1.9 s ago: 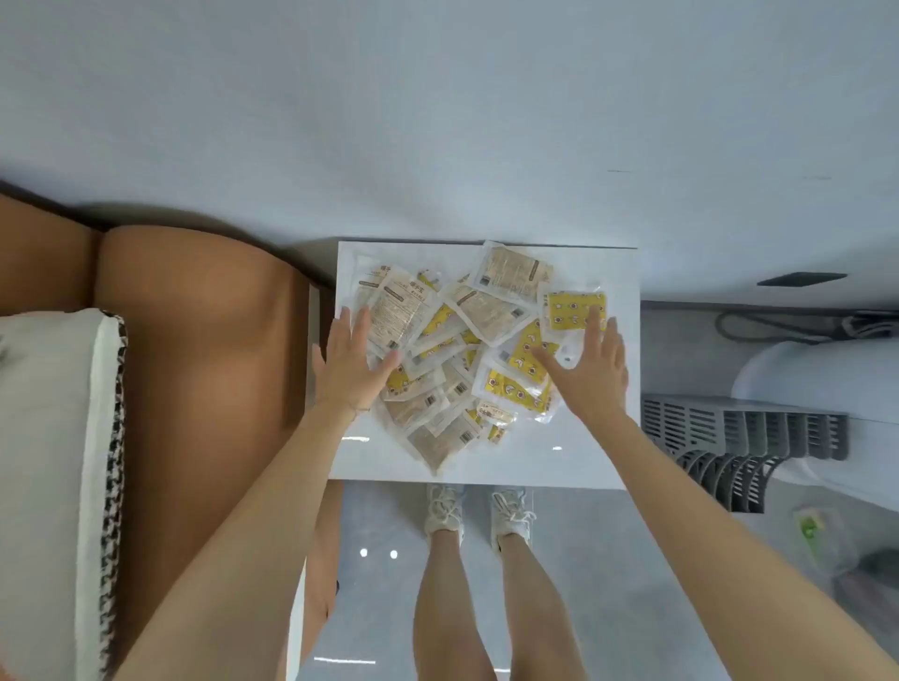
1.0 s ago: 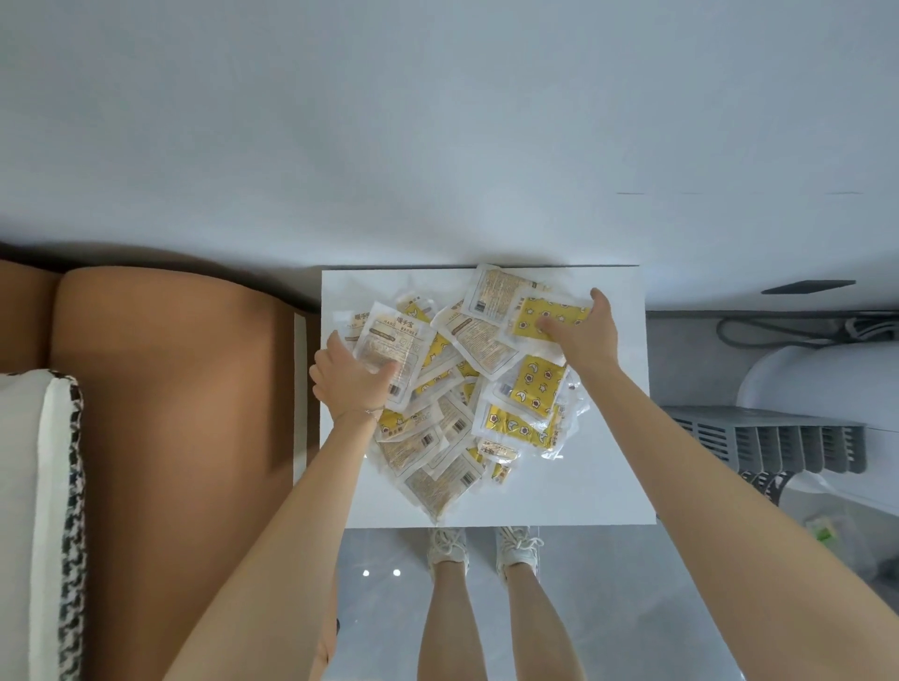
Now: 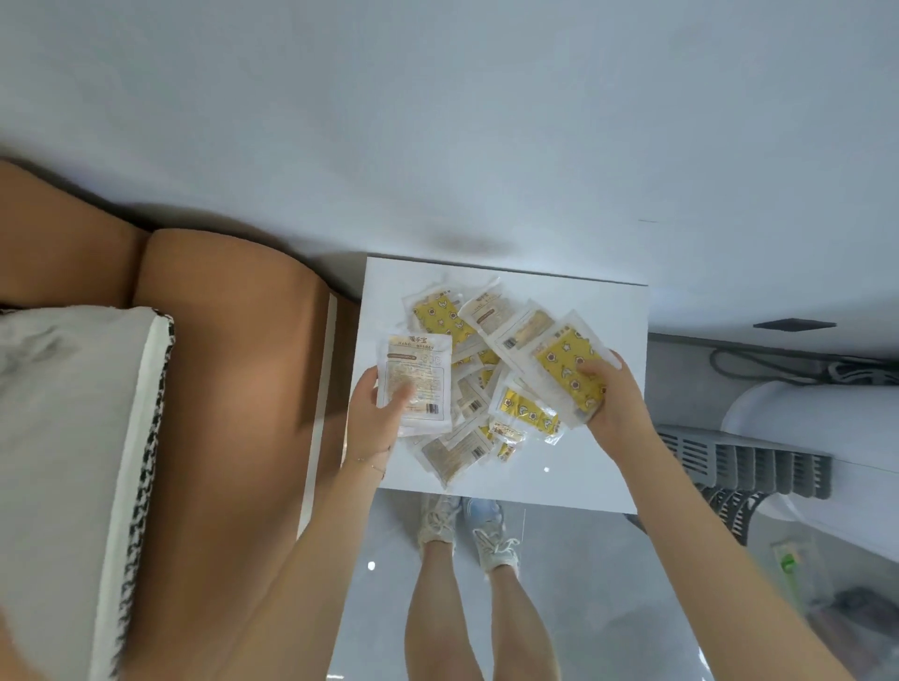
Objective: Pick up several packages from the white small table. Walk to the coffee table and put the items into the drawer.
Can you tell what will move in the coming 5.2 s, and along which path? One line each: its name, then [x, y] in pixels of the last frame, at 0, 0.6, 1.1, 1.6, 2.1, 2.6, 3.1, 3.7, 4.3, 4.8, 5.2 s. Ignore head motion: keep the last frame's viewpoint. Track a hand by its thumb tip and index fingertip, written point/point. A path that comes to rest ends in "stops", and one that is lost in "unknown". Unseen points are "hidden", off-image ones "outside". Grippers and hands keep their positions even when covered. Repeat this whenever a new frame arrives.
bunch of beige-label packets: [417, 378] [306, 620] outside outside outside outside outside outside outside outside outside
bunch of yellow packets: [566, 365] [455, 557] outside outside outside outside outside outside outside outside outside
left hand: [415, 382]/[405, 368] [319, 626]/[296, 597] outside outside outside outside outside outside outside outside outside
right hand: [573, 372]/[578, 353] [457, 561]/[479, 516] outside outside outside outside outside outside outside outside outside

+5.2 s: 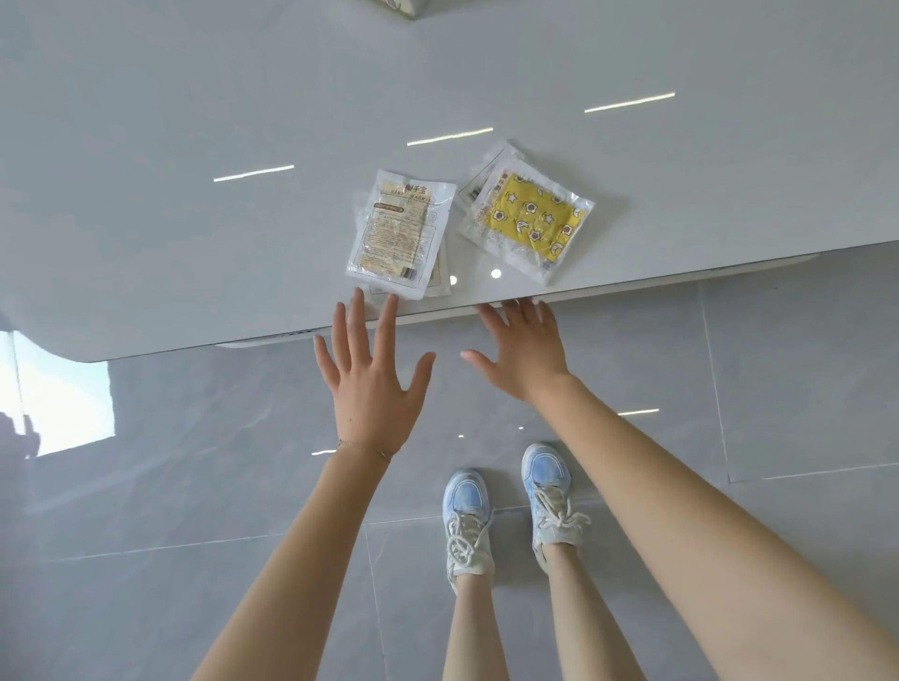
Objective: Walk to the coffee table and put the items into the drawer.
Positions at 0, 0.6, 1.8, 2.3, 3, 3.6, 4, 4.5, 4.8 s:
bunch of beige-label packets: [400, 233] [400, 233] [400, 233] [402, 223] [438, 336] [396, 365] [385, 365] stops
bunch of yellow packets: [527, 215] [527, 215] [527, 215] [508, 208] [514, 327] [482, 366] [487, 366] [463, 387] [463, 387]
coffee table drawer: [520, 300] [527, 312] [527, 376] stops
left hand: [430, 351]/[390, 297] [427, 347]/[368, 305] [381, 322]/[322, 280] [398, 256]/[346, 226] [453, 362]/[409, 328] [381, 383]/[368, 366] [366, 381]/[357, 366] [348, 402]/[332, 354] outside/[94, 504]
right hand: [465, 347]/[480, 299] [466, 421]/[471, 360] [457, 470]/[453, 412] [508, 214]/[544, 152] [514, 330]/[516, 318] [488, 367]/[496, 358] [493, 365]/[510, 357] [448, 420]/[459, 330] outside/[286, 405]

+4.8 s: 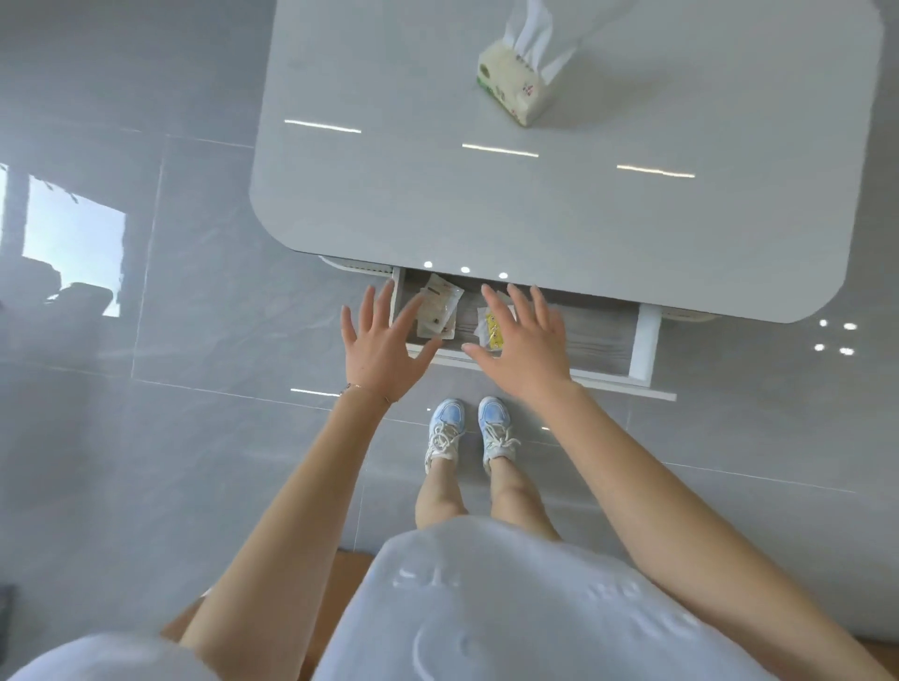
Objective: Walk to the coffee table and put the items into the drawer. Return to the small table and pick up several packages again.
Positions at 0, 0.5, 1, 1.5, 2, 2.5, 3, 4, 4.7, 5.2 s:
left hand: [439, 337]/[418, 296] [325, 352]/[273, 303] outside outside outside outside outside outside outside outside
right hand: [466, 338]/[490, 282] [366, 375]/[372, 283] outside outside outside outside outside outside outside outside

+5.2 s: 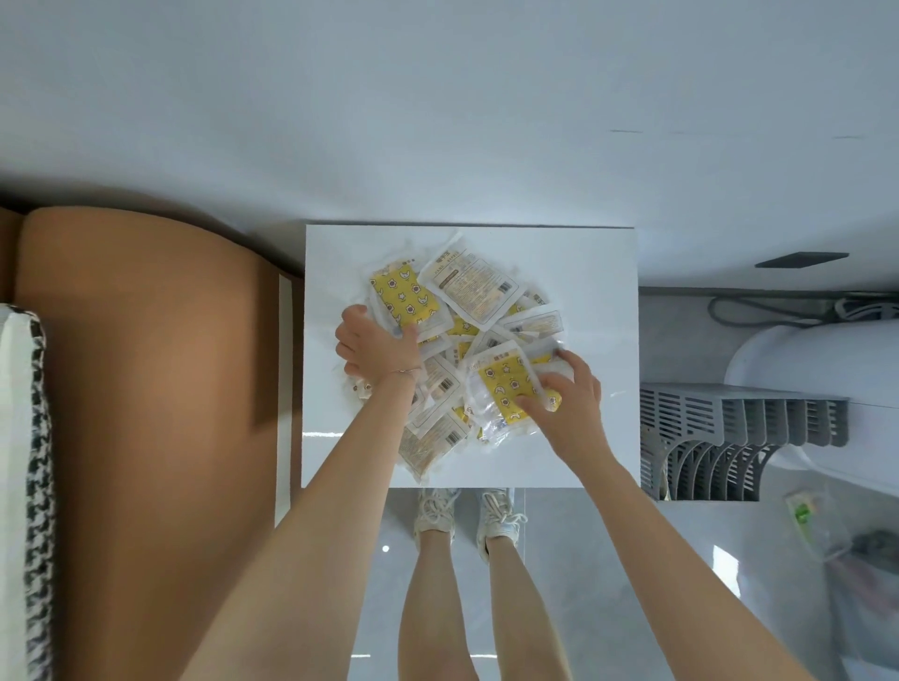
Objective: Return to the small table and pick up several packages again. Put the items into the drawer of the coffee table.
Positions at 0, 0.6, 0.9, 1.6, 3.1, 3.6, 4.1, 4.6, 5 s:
bunch of yellow packets: [405, 299] [404, 308] [383, 328] [263, 612] outside outside outside outside outside
bunch of yellow packets: [511, 382] [534, 372] [527, 360] [466, 590] outside outside outside outside outside
left hand: [412, 323]/[365, 312] [397, 327]/[383, 324] [367, 350]/[353, 348] outside/[205, 639] outside outside outside outside outside
right hand: [515, 399]/[522, 389] [545, 387]/[555, 376] [534, 377]/[555, 349] [475, 617]/[499, 497] outside outside outside outside outside

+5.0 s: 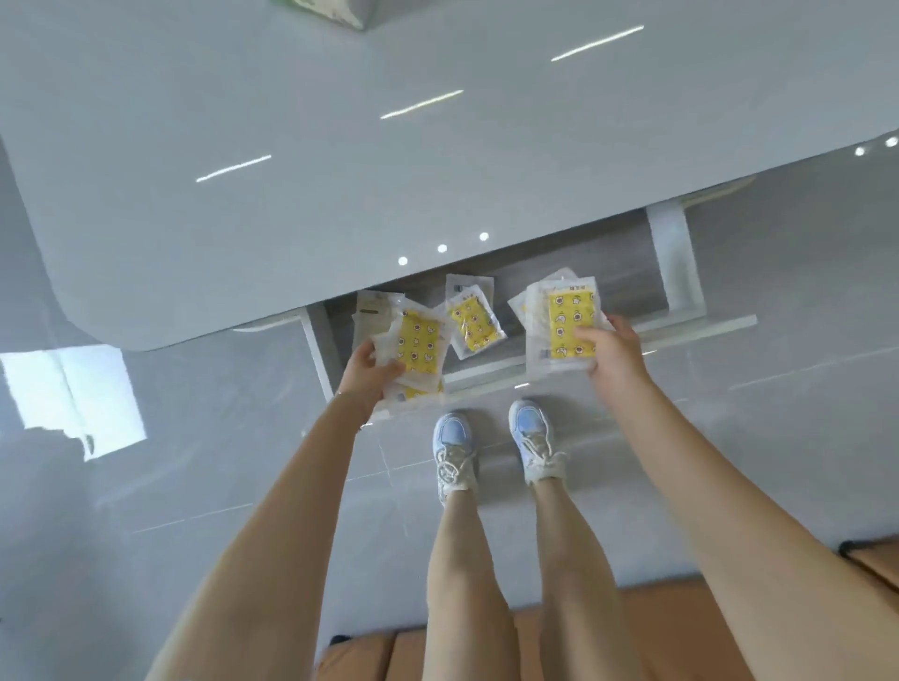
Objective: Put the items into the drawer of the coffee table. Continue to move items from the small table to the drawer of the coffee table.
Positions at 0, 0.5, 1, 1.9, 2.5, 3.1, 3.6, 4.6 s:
bunch of yellow packets: [416, 348] [424, 319] [407, 325] hidden hidden hidden hidden hidden
bunch of yellow packets: [565, 324] [529, 291] [520, 292] stops
left hand: [404, 369]/[389, 344] [406, 332]/[392, 322] [433, 362]/[392, 314] outside outside outside outside outside
right hand: [567, 335]/[579, 314] [539, 298]/[546, 288] [481, 340]/[504, 279] outside outside outside outside outside

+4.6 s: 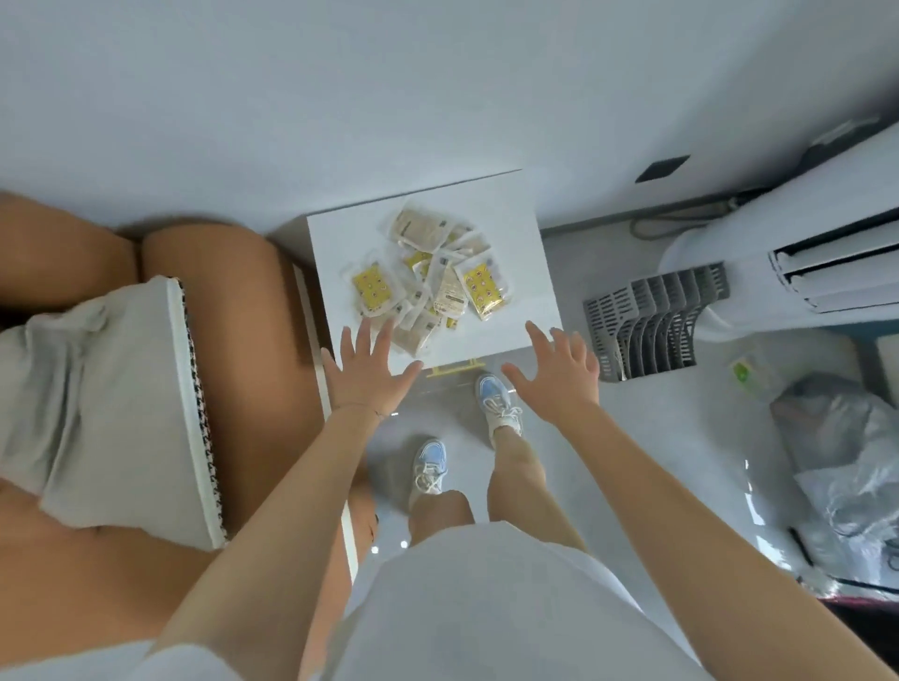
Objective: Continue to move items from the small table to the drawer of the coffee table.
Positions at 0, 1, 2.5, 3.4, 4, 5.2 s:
bunch of yellow packets: [372, 289] [372, 283] [385, 314] [269, 521] outside outside
bunch of yellow packets: [482, 286] [484, 283] [495, 306] [327, 429] outside outside
left hand: [416, 358]/[389, 316] [380, 287]/[346, 306] [384, 322]/[373, 318] [277, 537]/[245, 546] outside outside
right hand: [508, 359]/[534, 319] [476, 284]/[497, 250] [507, 299]/[504, 285] [341, 415]/[311, 390] outside outside

